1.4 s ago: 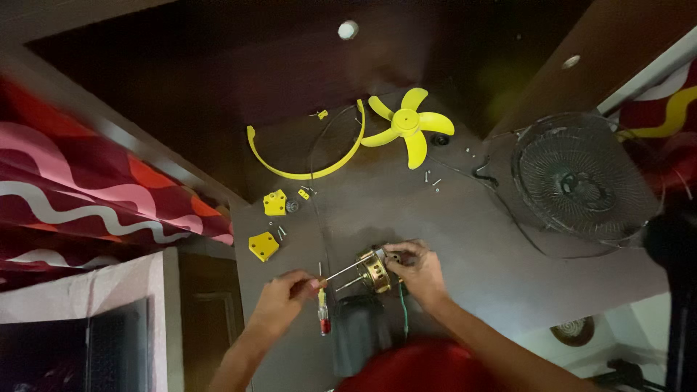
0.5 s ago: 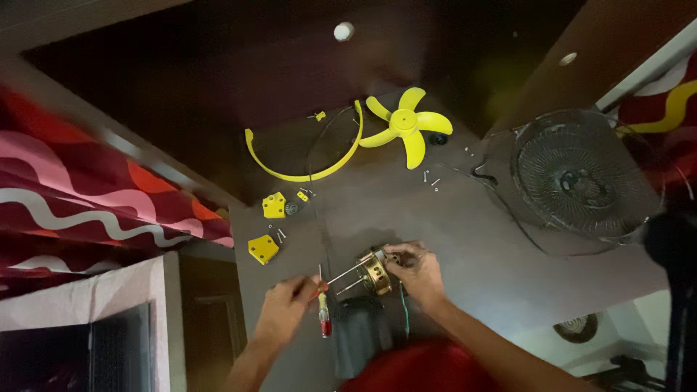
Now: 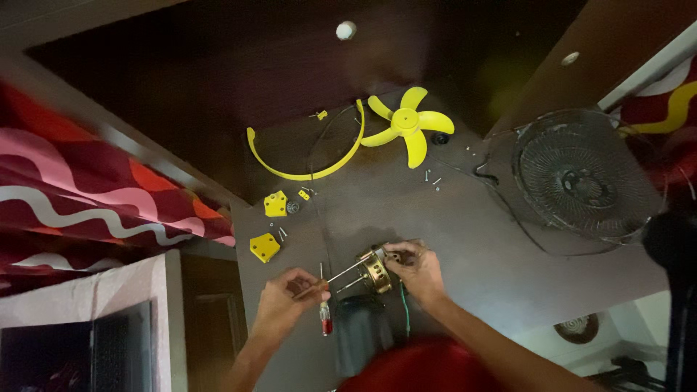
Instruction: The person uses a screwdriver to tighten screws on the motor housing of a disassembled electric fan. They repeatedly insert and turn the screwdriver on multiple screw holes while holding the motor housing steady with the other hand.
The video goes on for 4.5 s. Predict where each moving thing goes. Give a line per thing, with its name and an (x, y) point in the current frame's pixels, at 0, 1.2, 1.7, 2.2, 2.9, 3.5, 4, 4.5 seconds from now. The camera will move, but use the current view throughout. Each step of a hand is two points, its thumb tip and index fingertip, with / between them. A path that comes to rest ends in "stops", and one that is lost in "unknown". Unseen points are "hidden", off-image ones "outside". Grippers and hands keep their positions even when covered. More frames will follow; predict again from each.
long screwdriver with orange-red handle: (330, 280) (355, 274) (360, 278) (341, 284) (339, 282) (337, 280) (339, 284) (345, 287)
left hand: (329, 295)/(319, 287) (345, 277)/(344, 285) (360, 280)/(349, 288) (338, 283)/(331, 292) (340, 289)/(327, 285) (331, 287)/(328, 288) (338, 289)/(333, 297) (342, 292)/(340, 300)
right hand: (386, 263)/(385, 250) (407, 255)/(401, 246) (406, 253)/(402, 243) (394, 254)/(391, 245) (392, 259)/(387, 249) (388, 254)/(386, 244) (388, 247)/(384, 238) (388, 249)/(385, 237)

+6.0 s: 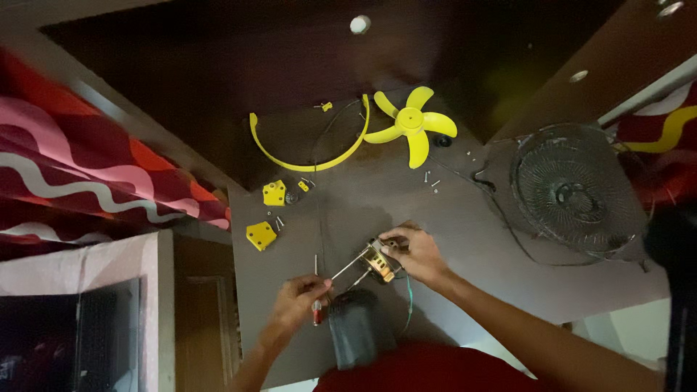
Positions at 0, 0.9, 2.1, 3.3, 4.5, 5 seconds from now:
left hand: (330, 282)/(330, 289) (336, 281)/(334, 288) (332, 278)/(329, 281) (338, 288)/(332, 277) (343, 278)/(340, 280) (341, 276)/(339, 277)

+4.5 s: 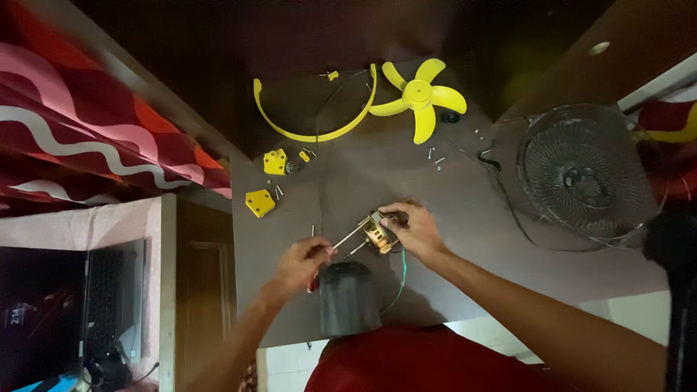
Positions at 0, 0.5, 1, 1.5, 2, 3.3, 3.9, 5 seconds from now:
left hand: (335, 252)/(333, 255) (333, 250)/(332, 252) (338, 258)/(332, 258) (336, 256)/(332, 246) (328, 257)/(329, 246) (332, 256)/(325, 251) (330, 253)/(322, 246) (327, 255)/(324, 254)

